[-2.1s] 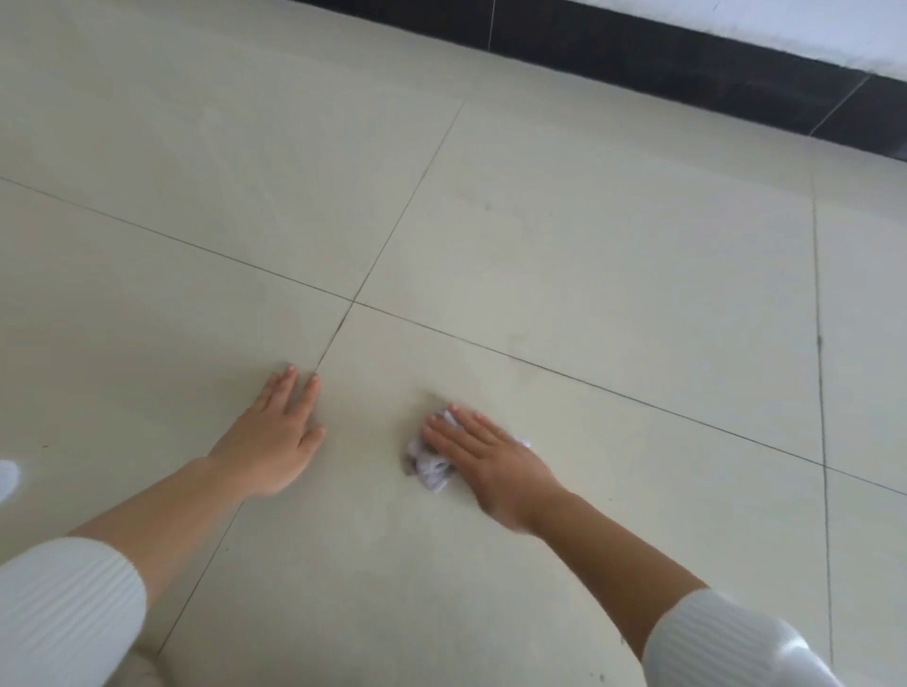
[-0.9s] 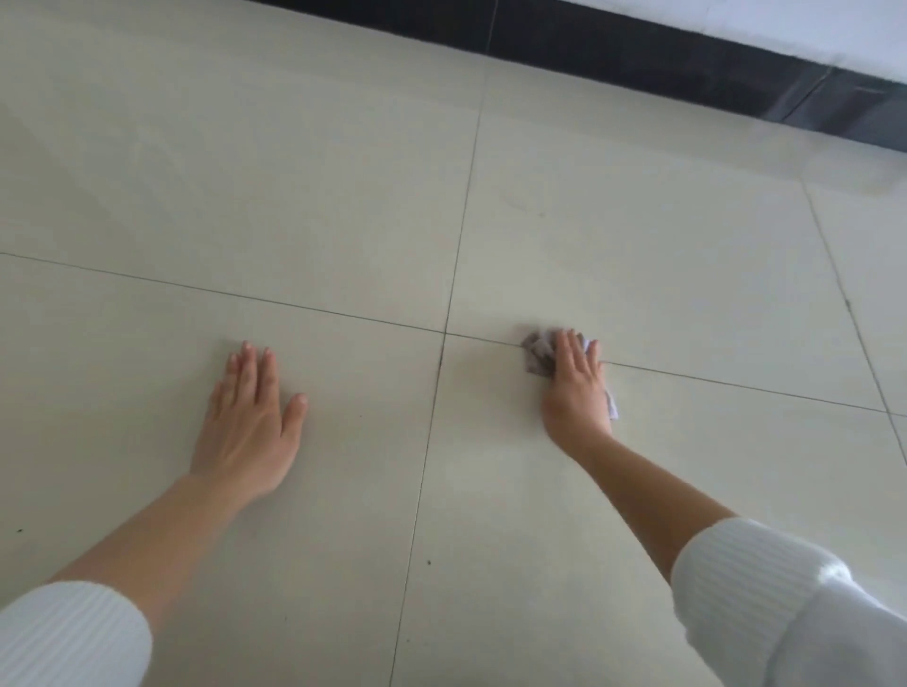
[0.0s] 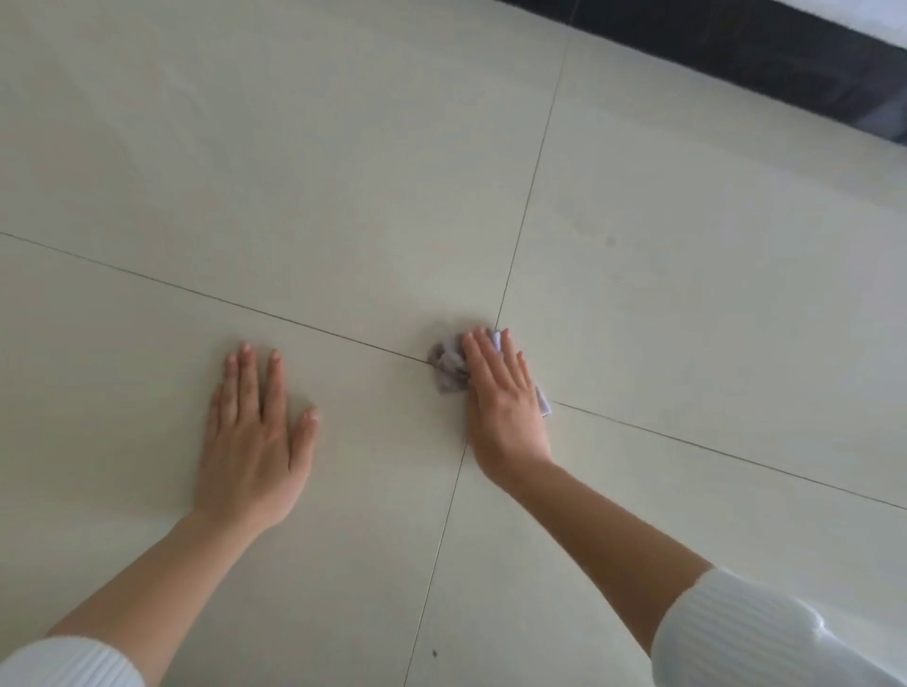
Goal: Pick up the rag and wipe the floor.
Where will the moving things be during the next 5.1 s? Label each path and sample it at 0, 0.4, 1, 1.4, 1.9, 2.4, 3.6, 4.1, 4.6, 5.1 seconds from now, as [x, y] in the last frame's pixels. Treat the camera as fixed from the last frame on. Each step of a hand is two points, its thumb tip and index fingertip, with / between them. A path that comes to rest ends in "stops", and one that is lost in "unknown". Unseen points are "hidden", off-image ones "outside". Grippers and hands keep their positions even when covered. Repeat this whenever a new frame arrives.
light grey-purple rag: [478, 367] [459, 374] [405, 405] [603, 202] [463, 248] [441, 146] [464, 97] [336, 185] [431, 222] [228, 381]
left hand: [308, 408]/[269, 358] [310, 404]/[268, 356] [327, 319]/[296, 289] [334, 258]/[305, 224] [335, 258]/[306, 224] [335, 259]/[308, 225] [333, 257]/[306, 227] [335, 263]/[311, 233] [243, 278]/[234, 228] [139, 286]/[137, 253]
right hand: [490, 390]/[474, 333] [483, 373]/[444, 362] [447, 398]/[393, 375] [614, 231]/[624, 180] [492, 257]/[463, 226] [470, 163]/[449, 122] [490, 106]/[472, 83] [355, 190]/[319, 168] [433, 245]/[435, 192] [280, 413]/[213, 352]

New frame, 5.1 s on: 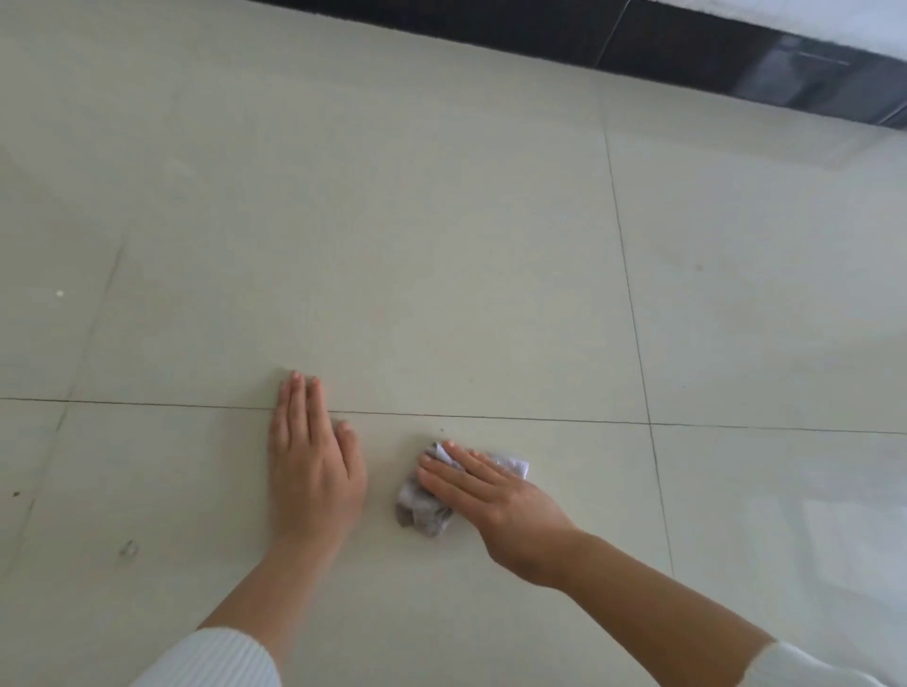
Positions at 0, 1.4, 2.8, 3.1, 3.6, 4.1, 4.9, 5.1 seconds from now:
light grey-purple rag: [446, 489] [595, 527] [540, 351] [402, 430] [559, 341] [455, 329] [489, 199] [469, 158]
left hand: [337, 421]/[309, 386] [353, 552]/[302, 504] [289, 562]/[279, 517] [287, 562]/[276, 516] [266, 535]/[271, 496] [283, 328]/[253, 295] stops
right hand: [501, 506]/[427, 466] [598, 581]/[599, 496] [566, 380]/[536, 325] [433, 443]/[371, 407] [573, 370]/[551, 316] [495, 343]/[446, 307] [508, 217]/[482, 189] [471, 181]/[479, 144]

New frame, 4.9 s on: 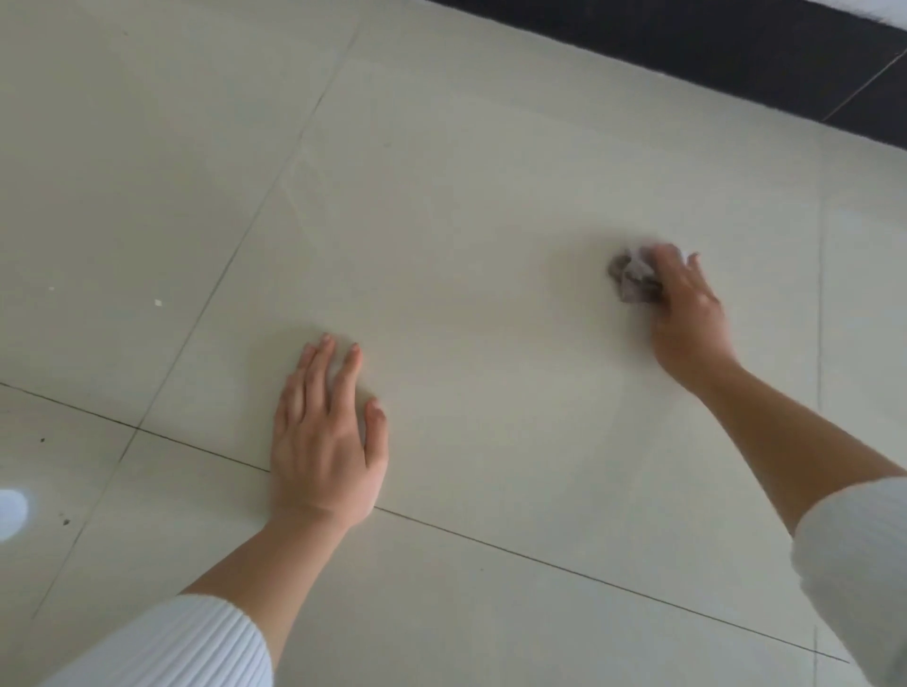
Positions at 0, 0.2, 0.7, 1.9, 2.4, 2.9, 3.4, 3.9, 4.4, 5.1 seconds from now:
light grey-purple rag: [645, 276] [630, 218] [453, 352] [531, 502] [539, 667] outside outside outside outside outside
left hand: [367, 401]/[346, 350] [367, 401]/[346, 353] [367, 404]/[346, 353] [329, 577]/[293, 498] [334, 643]/[303, 561] outside/[176, 674] outside/[184, 666] outside outside outside
right hand: [665, 306]/[639, 262] [626, 249]/[646, 202] [501, 359]/[444, 324] [552, 549]/[532, 462] outside/[522, 632] outside outside/[298, 648] outside outside outside

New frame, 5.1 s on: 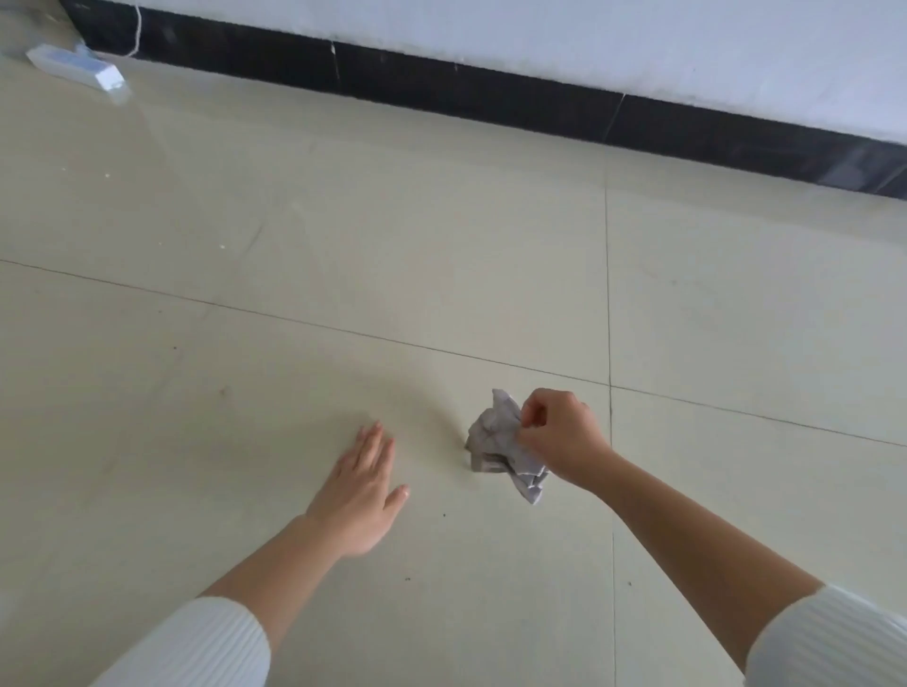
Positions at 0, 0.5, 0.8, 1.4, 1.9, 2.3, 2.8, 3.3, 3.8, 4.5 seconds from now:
light grey-purple rag: [506, 445] hidden hidden hidden hidden hidden hidden hidden hidden outside

